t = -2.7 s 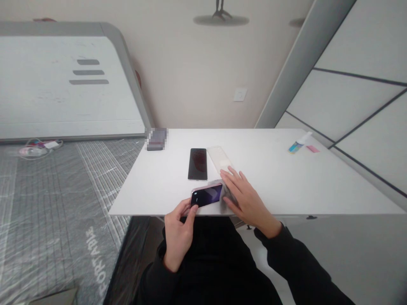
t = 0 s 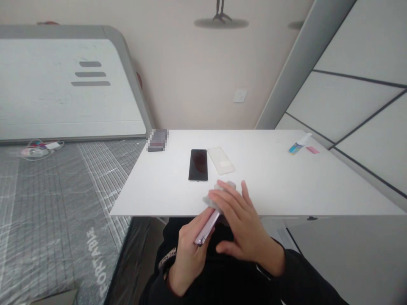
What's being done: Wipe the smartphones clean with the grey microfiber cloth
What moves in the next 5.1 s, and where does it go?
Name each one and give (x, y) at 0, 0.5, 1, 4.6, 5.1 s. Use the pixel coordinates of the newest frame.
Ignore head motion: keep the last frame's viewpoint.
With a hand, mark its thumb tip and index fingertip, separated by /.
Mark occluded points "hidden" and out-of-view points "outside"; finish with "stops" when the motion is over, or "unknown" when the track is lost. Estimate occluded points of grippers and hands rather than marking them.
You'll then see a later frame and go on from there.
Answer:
lilac smartphone: (211, 220) (215, 222) (220, 224) (221, 234) (220, 236)
grey microfiber cloth: (219, 198) (203, 220) (207, 224) (227, 213) (202, 228)
right hand: (212, 265)/(205, 202) (204, 301)/(196, 226) (220, 276)/(199, 228) (226, 241)/(205, 217) (209, 287)/(193, 246)

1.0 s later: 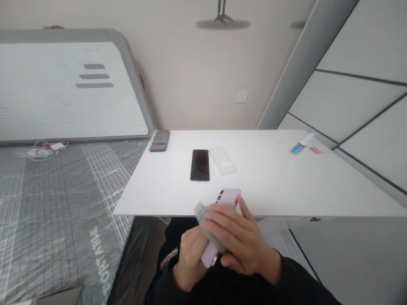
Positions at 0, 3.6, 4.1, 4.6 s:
lilac smartphone: (221, 225) (222, 234) (221, 236) (220, 238)
grey microfiber cloth: (209, 225) (228, 213) (203, 228) (224, 214)
left hand: (218, 242)/(222, 226) (218, 252)/(222, 228) unknown
right hand: (221, 276)/(200, 229) (227, 241)/(207, 218) (210, 287)/(194, 246) (219, 265)/(207, 224)

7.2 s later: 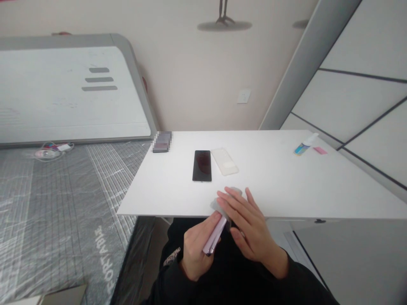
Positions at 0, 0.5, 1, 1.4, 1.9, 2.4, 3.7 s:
lilac smartphone: (220, 225) (218, 223) (215, 221) (214, 219) (217, 221) (217, 217) hidden
grey microfiber cloth: (225, 205) (202, 228) (220, 214) (216, 214) (221, 216) (296, 196) (212, 227)
right hand: (227, 232)/(215, 203) (208, 297)/(195, 232) (211, 264)/(204, 209) (235, 213)/(233, 197) (229, 212)/(232, 218) (309, 211)/(288, 196) (228, 219)/(222, 206)

